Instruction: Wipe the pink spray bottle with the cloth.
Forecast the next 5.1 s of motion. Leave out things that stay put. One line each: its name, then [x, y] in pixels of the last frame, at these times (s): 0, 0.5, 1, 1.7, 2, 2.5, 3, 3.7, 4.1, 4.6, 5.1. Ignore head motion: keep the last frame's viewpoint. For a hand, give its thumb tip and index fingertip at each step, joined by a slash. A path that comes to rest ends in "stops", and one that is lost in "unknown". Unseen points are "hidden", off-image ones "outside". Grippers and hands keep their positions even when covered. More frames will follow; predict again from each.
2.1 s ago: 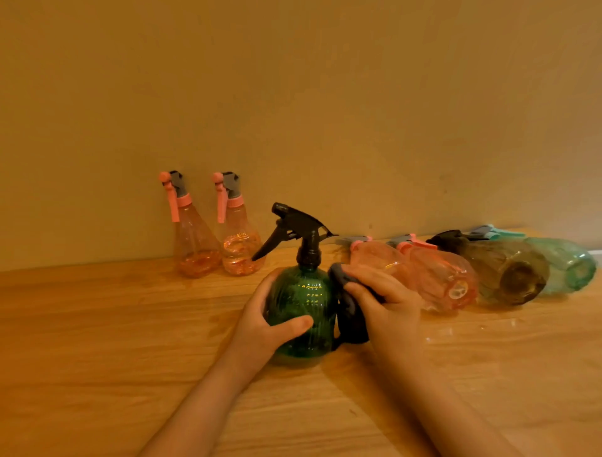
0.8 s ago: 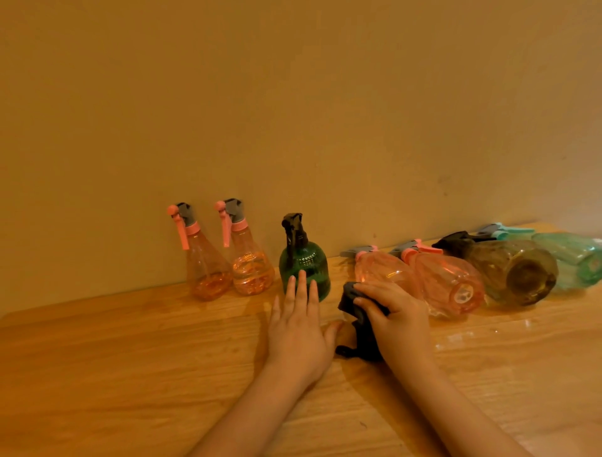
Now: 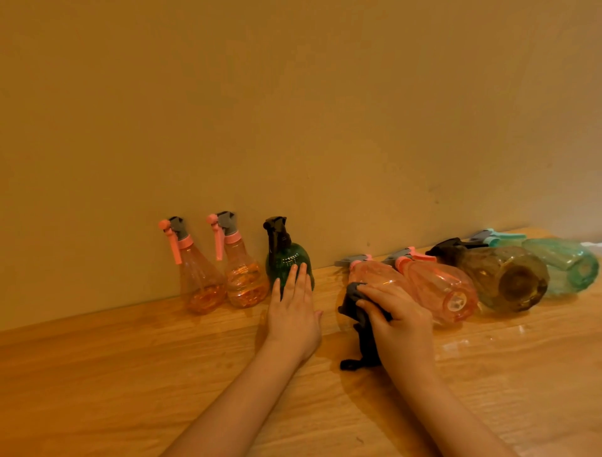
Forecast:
dark cloth: [362, 327] [416, 298] [404, 300] [373, 326] [373, 328] [381, 311] [346, 277] [368, 356] [354, 272] [369, 342] [374, 348]
pink spray bottle: [375, 274] [375, 274] [382, 287] [329, 290] [327, 293] [320, 288] [320, 293] [315, 290] [324, 295] [319, 291] [316, 291]
left hand: [319, 303]/[305, 265] [342, 274]/[330, 270] [383, 263]/[366, 274] [355, 320]/[316, 276] [351, 313]/[314, 274] [343, 306]/[307, 276] [347, 303]/[308, 272] [332, 298]/[306, 273] [339, 304]/[311, 274] [333, 299]/[309, 276] [333, 294]/[310, 279]
right hand: [360, 300]/[357, 286] [427, 270]/[428, 252] [409, 288]/[405, 274] [368, 302]/[360, 290] [365, 301]/[359, 286] [375, 282]/[374, 263] [330, 257]/[318, 253] [363, 347]/[350, 336] [338, 249]/[328, 244] [363, 318]/[352, 308] [366, 326]/[357, 316]

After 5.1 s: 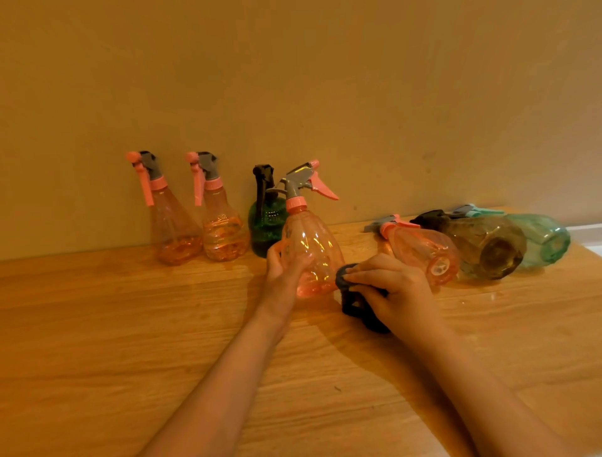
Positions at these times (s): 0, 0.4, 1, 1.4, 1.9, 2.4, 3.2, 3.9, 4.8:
dark cloth: [358, 304] [356, 306] [340, 238] [347, 244] [355, 324] [353, 324] [364, 263] [353, 322] [359, 296]
pink spray bottle: [309, 241] [306, 243] [317, 253] [317, 254] [315, 249] [318, 250] [323, 249] [311, 248] [314, 248]
left hand: [322, 249]/[296, 234] [312, 254]/[297, 235] [317, 262]/[308, 237] [319, 264]/[310, 236] [313, 260]/[305, 238] [309, 259]/[313, 243] [337, 266]/[318, 237] [319, 254]/[306, 239] [323, 260]/[311, 240]
right hand: [352, 283]/[344, 273] [349, 283]/[343, 271] [327, 213]/[316, 207] [336, 217]/[324, 210] [349, 307]/[340, 297] [347, 301]/[341, 291] [356, 235]/[352, 221] [348, 297]/[342, 290] [349, 264]/[344, 249]

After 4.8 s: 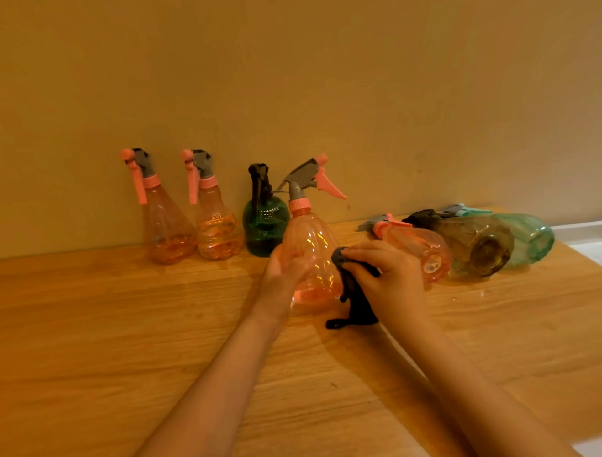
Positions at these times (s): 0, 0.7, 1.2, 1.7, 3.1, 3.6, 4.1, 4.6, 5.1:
dark cloth: [355, 294] [333, 236] [349, 261] [354, 314] [351, 249] [359, 304] [360, 287] [351, 279] [345, 319]
left hand: [320, 258]/[307, 238] [342, 263]/[307, 233] [332, 270]/[308, 235] [325, 257]/[300, 237] [317, 271]/[315, 239] [316, 265]/[312, 237] [317, 266]/[314, 238] [313, 265]/[310, 237] [305, 256]/[309, 239]
right hand: [345, 262]/[340, 248] [329, 210]/[321, 208] [337, 230]/[329, 219] [347, 291]/[338, 280] [333, 216]/[327, 205] [346, 275]/[348, 263] [343, 259]/[344, 246] [333, 256]/[331, 245] [334, 298]/[331, 286]

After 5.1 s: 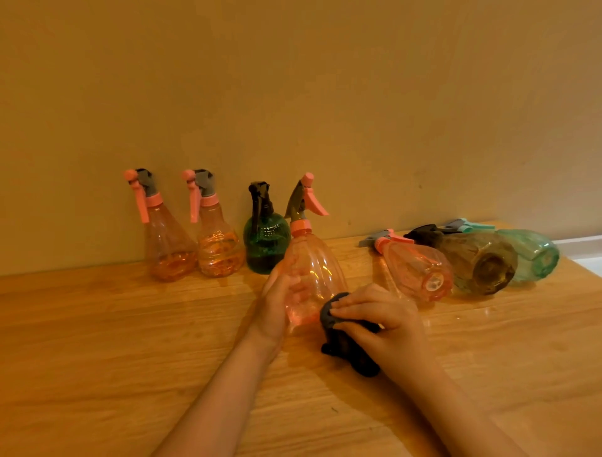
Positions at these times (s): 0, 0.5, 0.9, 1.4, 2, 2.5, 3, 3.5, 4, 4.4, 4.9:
dark cloth: [345, 341] [357, 335] [352, 270] [351, 343] [346, 342] [354, 316] [352, 314] [347, 343] [353, 338] [351, 264] [350, 351]
left hand: [305, 274]/[309, 257] [324, 281]/[313, 252] [326, 289]/[317, 253] [315, 275]/[304, 249] [327, 275]/[307, 257] [324, 285]/[315, 256] [319, 285]/[320, 263] [330, 283]/[313, 257] [331, 286]/[313, 250] [325, 283]/[301, 239] [323, 273]/[306, 244]
right hand: [334, 319]/[330, 306] [347, 308]/[344, 292] [332, 240]/[329, 231] [338, 319]/[336, 300] [334, 315]/[330, 304] [338, 284]/[339, 269] [336, 285]/[335, 276] [336, 317]/[333, 304] [341, 304]/[337, 293] [329, 229]/[326, 225] [334, 330]/[333, 319]

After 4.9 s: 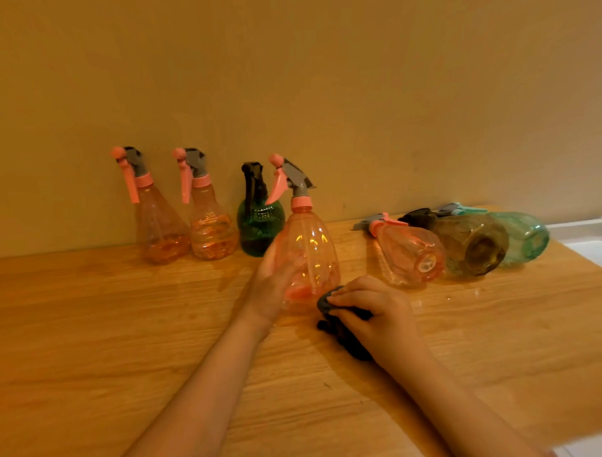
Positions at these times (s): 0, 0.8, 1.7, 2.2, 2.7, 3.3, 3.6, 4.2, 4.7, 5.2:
dark cloth: [342, 330] [350, 292] [349, 323] [341, 323] [355, 313] [348, 249] [358, 321] [344, 325] [346, 319] [346, 247]
pink spray bottle: [306, 248] [310, 251] [310, 250] [312, 247] [309, 247] [317, 252] [321, 253] [312, 247] stops
left hand: [317, 254]/[300, 226] [326, 268]/[308, 233] [319, 260]/[306, 232] [327, 262]/[306, 235] [327, 271]/[304, 226] [329, 276]/[302, 219] [331, 278]/[310, 226] [331, 271]/[298, 223] [329, 270]/[295, 215] [327, 274]/[298, 219]
right hand: [327, 309]/[326, 298] [335, 258]/[333, 245] [338, 296]/[336, 281] [331, 299]/[330, 289] [343, 283]/[340, 269] [330, 215]/[324, 202] [348, 296]/[344, 278] [336, 305]/[333, 294] [335, 296]/[333, 285] [324, 215]/[319, 210]

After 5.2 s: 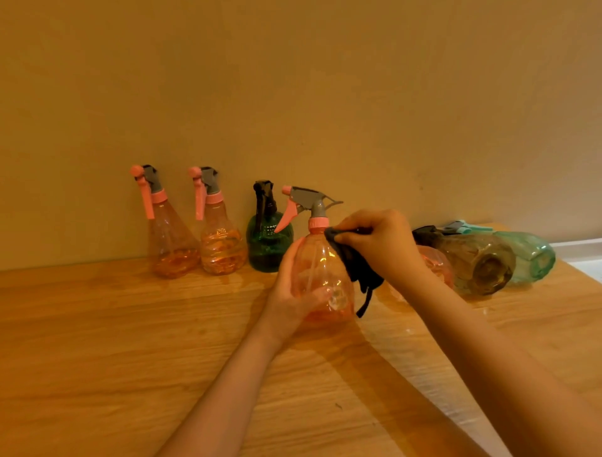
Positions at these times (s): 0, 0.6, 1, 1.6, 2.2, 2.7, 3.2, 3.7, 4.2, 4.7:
dark cloth: [357, 265] [359, 339] [355, 339] [358, 312] [358, 333] [349, 350] [363, 325] [359, 301] [351, 345] [352, 342]
left hand: [339, 292]/[310, 237] [339, 286]/[305, 236] [339, 288]/[307, 240] [344, 287]/[315, 243] [334, 284]/[318, 246] [333, 279]/[318, 249] [335, 285]/[323, 251] [322, 280]/[321, 256] [318, 273]/[317, 252] [330, 273]/[311, 258]
right hand: [335, 233]/[331, 229] [354, 318]/[349, 306] [348, 317]/[347, 307] [343, 278]/[345, 266] [346, 306]/[345, 290] [343, 327]/[337, 316] [350, 293]/[348, 278] [341, 272]/[339, 259] [342, 319]/[336, 311] [341, 318]/[338, 308]

